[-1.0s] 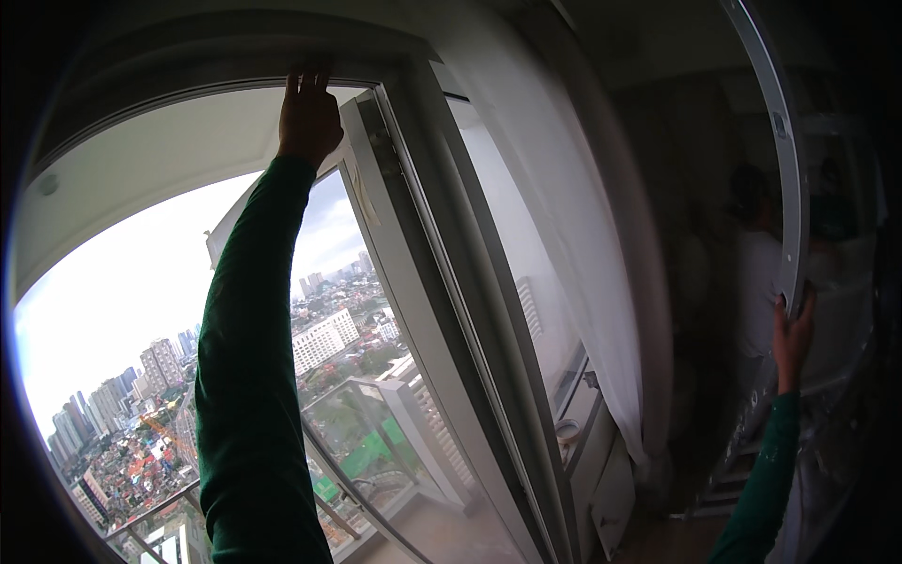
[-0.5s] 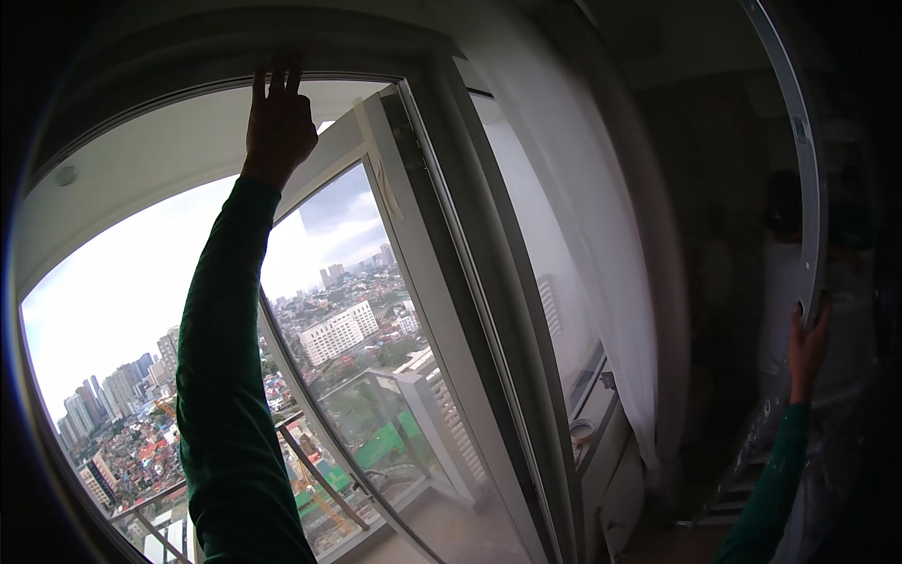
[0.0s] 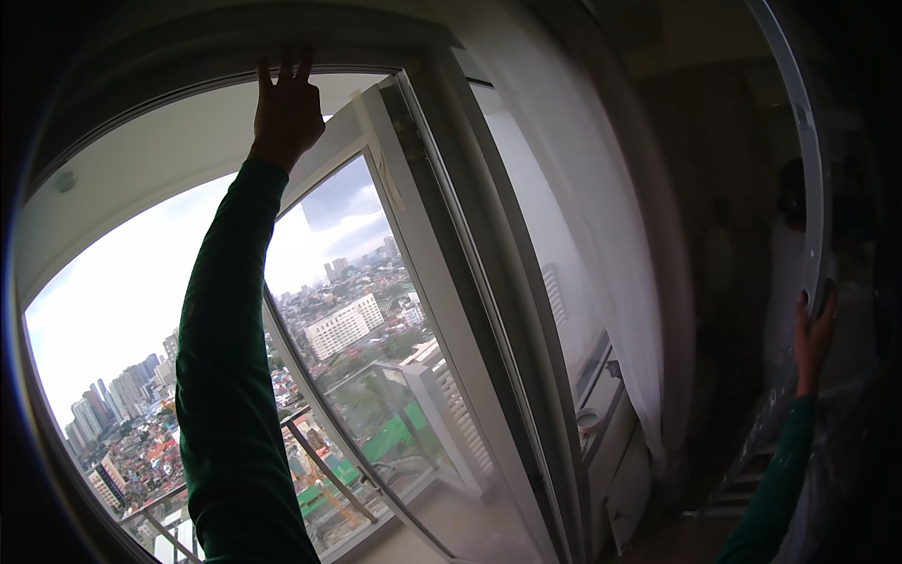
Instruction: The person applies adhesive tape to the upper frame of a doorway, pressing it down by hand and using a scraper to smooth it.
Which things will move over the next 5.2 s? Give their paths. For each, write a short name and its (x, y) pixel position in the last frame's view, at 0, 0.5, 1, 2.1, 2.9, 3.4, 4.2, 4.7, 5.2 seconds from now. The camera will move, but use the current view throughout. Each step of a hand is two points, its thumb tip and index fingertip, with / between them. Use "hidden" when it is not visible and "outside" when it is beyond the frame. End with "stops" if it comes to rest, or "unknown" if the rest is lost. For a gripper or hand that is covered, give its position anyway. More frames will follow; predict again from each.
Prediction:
flat rectangular metal scraper: hidden hidden hidden (334, 128) (452, 380) outside outside outside outside
left hand: (304, 103)/(296, 107) (320, 101)/(308, 107) (343, 97)/(328, 97) (337, 99)/(330, 97) (426, 373)/(422, 370) outside outside outside outside
right hand: (806, 298)/(831, 279) (805, 296)/(829, 278) (803, 296)/(828, 278) (804, 294)/(827, 273) (800, 296)/(827, 275) (806, 297)/(833, 275) (812, 291)/(835, 270) (815, 290)/(840, 268) (814, 289)/(844, 266)

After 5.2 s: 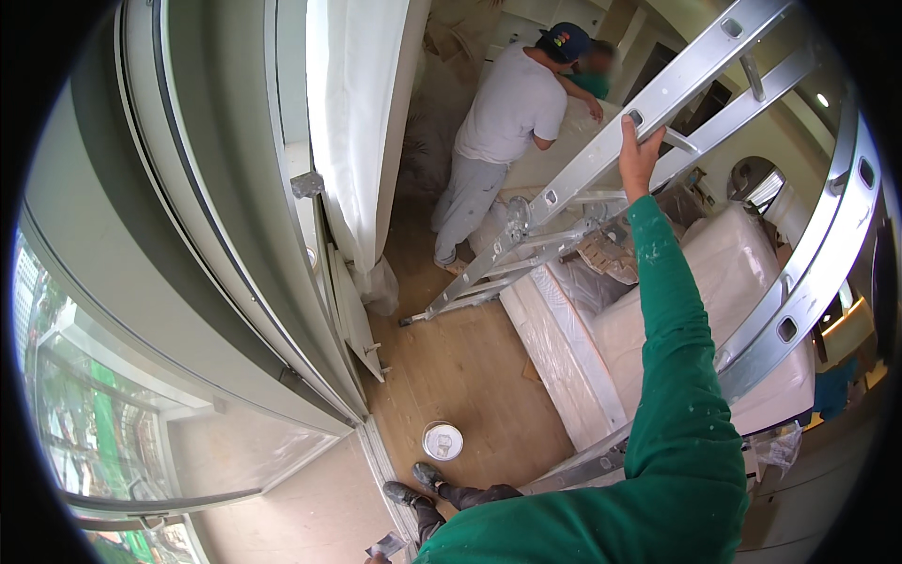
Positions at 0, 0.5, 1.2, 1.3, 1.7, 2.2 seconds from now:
flat rectangular metal scraper: (386, 546) (379, 536) (368, 542) (368, 538) (333, 508) (250, 547)
left hand: (373, 542)/(383, 551) (368, 538)/(382, 548) (361, 549)/(374, 551) (357, 546)/(364, 542) (324, 526)/(338, 528) outside
right hand: (625, 116)/(655, 114) (625, 117)/(654, 114) (623, 115)/(656, 116) (624, 115)/(656, 115) (604, 163)/(625, 155) (312, 428)/(222, 468)

